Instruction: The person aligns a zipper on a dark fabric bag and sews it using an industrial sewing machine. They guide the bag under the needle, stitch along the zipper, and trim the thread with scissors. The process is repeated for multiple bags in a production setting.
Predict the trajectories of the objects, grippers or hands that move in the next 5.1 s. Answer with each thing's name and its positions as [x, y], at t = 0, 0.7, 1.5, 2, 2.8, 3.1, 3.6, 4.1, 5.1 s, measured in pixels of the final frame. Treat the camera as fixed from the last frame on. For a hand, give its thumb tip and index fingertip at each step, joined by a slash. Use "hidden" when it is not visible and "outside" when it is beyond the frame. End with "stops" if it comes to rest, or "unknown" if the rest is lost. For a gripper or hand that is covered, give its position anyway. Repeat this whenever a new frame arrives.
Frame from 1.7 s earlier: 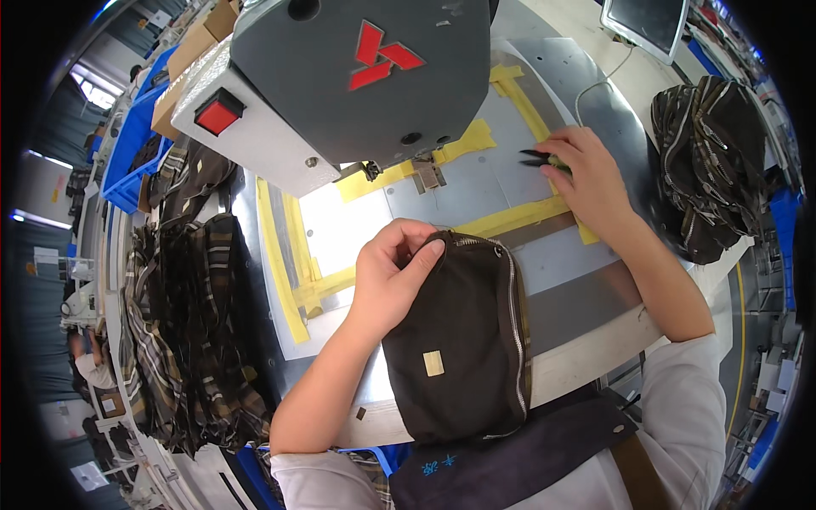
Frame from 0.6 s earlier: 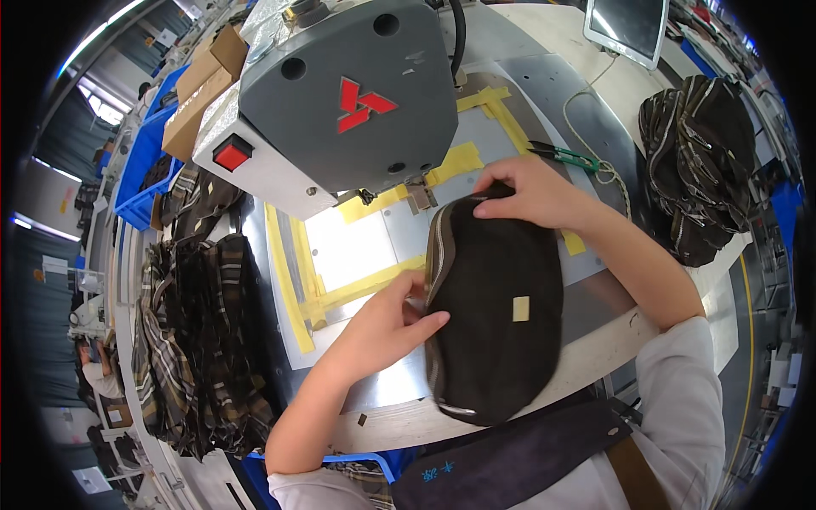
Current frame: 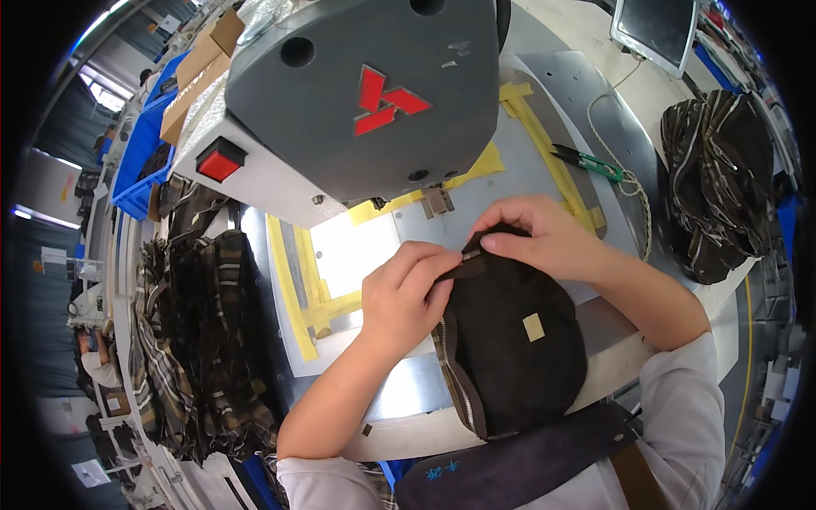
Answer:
left hand: [449, 271]/[453, 256] [454, 266]/[452, 258] [440, 258]/[437, 258] [444, 263]/[439, 260] [456, 265]/[453, 250] [454, 277]/[459, 263] [456, 285]/[464, 275] [453, 284]/[447, 276] [460, 286]/[458, 273]
right hand: [483, 247]/[471, 234] [475, 247]/[471, 241] [479, 274]/[476, 266] [484, 276]/[479, 271] [478, 261]/[479, 257] [485, 265]/[486, 253] [472, 254]/[477, 247] [486, 279]/[485, 274] [479, 274]/[482, 267]

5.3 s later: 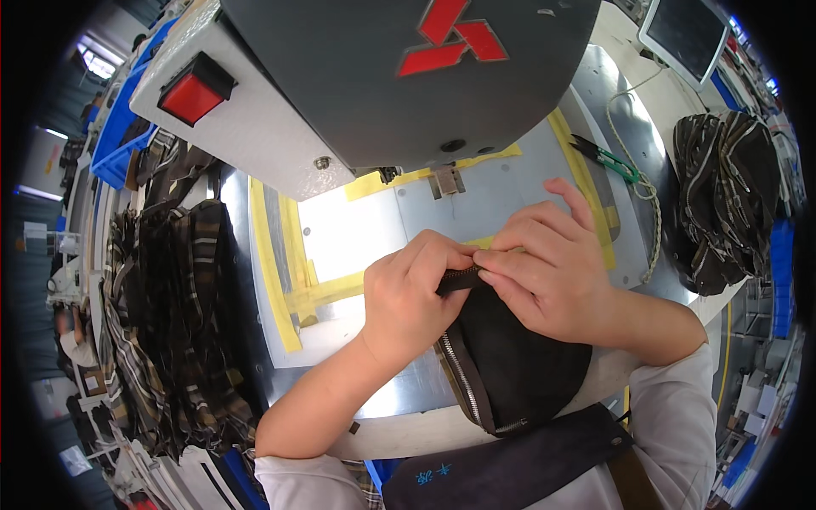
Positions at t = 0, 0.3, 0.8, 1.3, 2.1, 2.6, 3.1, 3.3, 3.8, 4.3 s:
left hand: [462, 272]/[459, 264] [461, 267]/[462, 255] [469, 260]/[459, 252] [464, 248]/[456, 244] [466, 253]/[461, 245] [463, 264]/[463, 251] [465, 274]/[465, 260] [468, 275]/[476, 256] [472, 273]/[451, 271] [468, 271]/[455, 262]
right hand: [492, 273]/[494, 263] [487, 274]/[490, 265] [499, 254]/[496, 241] [504, 254]/[487, 237] [487, 241]/[492, 226] [498, 263]/[493, 248] [505, 284]/[516, 297] [506, 284]/[516, 296] [484, 256]/[486, 241] [481, 247]/[484, 244]

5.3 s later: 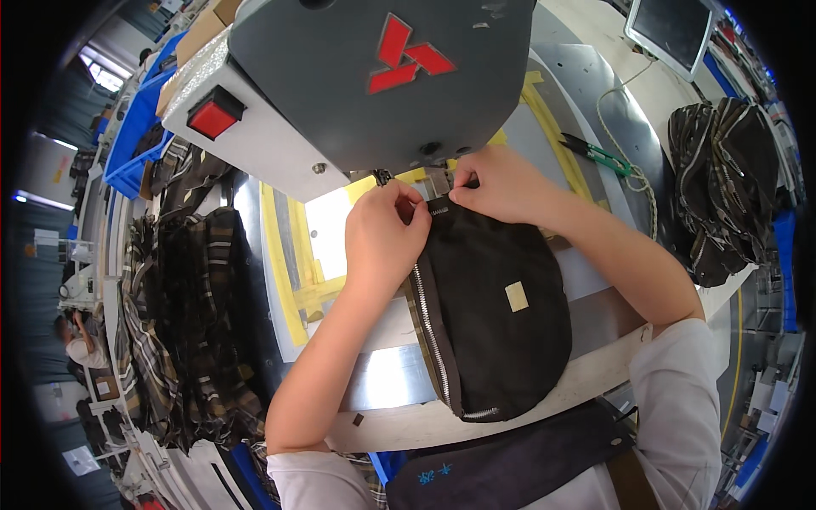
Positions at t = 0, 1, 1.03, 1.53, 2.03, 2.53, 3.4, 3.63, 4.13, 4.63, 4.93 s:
left hand: [422, 208]/[414, 210] [413, 216]/[439, 197] [412, 216]/[438, 197] [412, 219]/[438, 197] [415, 219]/[440, 198] [456, 228]/[453, 188] [453, 240]/[454, 200] [438, 236]/[440, 200] [438, 238]/[442, 200] stops
right hand: [457, 194]/[468, 189] [457, 175]/[462, 174] [457, 176]/[462, 175] [457, 176]/[463, 178] [455, 171]/[462, 165] [455, 174]/[458, 169] [479, 205]/[473, 194] stops

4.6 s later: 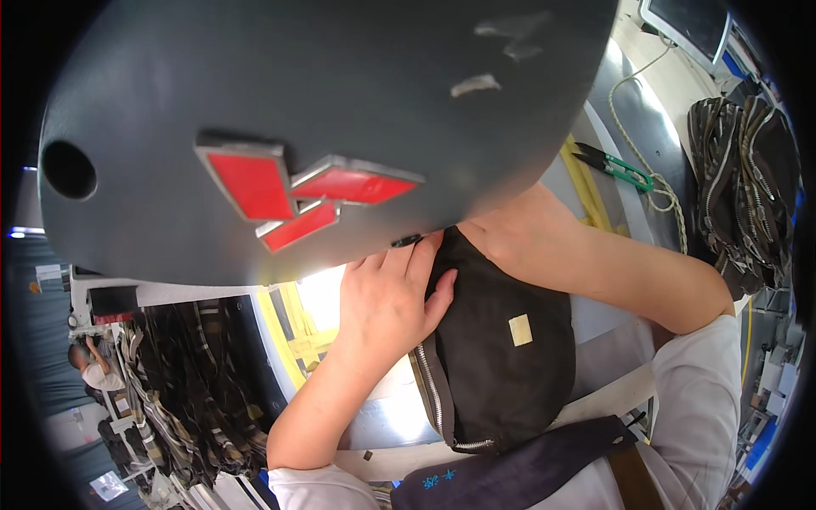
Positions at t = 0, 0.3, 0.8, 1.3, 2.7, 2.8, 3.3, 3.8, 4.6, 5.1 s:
dark zippered fabric bag: [496, 340] [496, 341] [494, 340] [490, 332] [488, 338] [489, 341] [487, 333] [488, 333] [497, 412] [497, 403]
green thread snips: [613, 167] [613, 167] [613, 167] [613, 167] [613, 167] [613, 167] [613, 167] [613, 167] [630, 165] [639, 164]
left hand: [439, 276]/[435, 232] [441, 275]/[437, 231] [443, 277]/[434, 231] [441, 264]/[428, 220] [443, 280]/[429, 232] [444, 281]/[431, 234] [439, 262]/[425, 223] [440, 265]/[426, 226] [453, 345]/[459, 324] [458, 341]/[460, 316]
right hand: [479, 233]/[476, 221] [479, 233]/[476, 221] [483, 233]/[477, 221] [477, 216]/[471, 204] [484, 232]/[477, 218] [484, 233]/[476, 218] [483, 225]/[476, 212] [481, 225]/[474, 211] [517, 341]/[503, 345] [645, 175]/[638, 156]

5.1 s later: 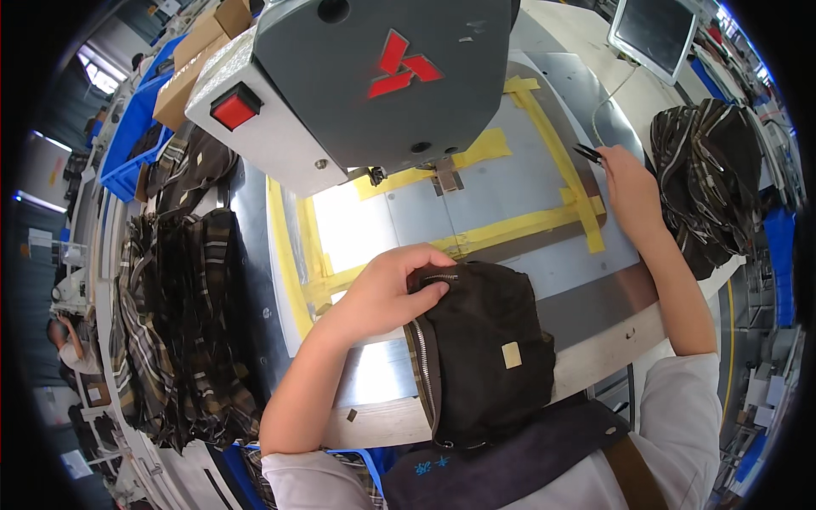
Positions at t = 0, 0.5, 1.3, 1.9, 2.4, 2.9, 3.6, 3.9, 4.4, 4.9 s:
dark zippered fabric bag: [482, 354] [474, 353] [483, 347] [478, 342] [477, 344] [482, 348] [457, 346] [425, 350] stops
green thread snips: [599, 157] [465, 224] [512, 195] stops
left hand: [446, 290]/[447, 272] [443, 290]/[440, 281] [454, 282]/[445, 269] [438, 282]/[441, 260] [446, 276]/[442, 269] [450, 292]/[446, 277] [436, 268]/[429, 264] [439, 288]/[441, 266] [439, 290]/[449, 257] [441, 282]/[447, 251]
right hand: [606, 168]/[600, 152] [483, 227]/[483, 215] [470, 266]/[481, 262] [463, 259]/[470, 262] [462, 262]/[466, 270] [466, 278]/[468, 269] [461, 259]/[464, 270] [463, 262]/[473, 281] [467, 262]/[475, 282] [467, 264]/[470, 271]

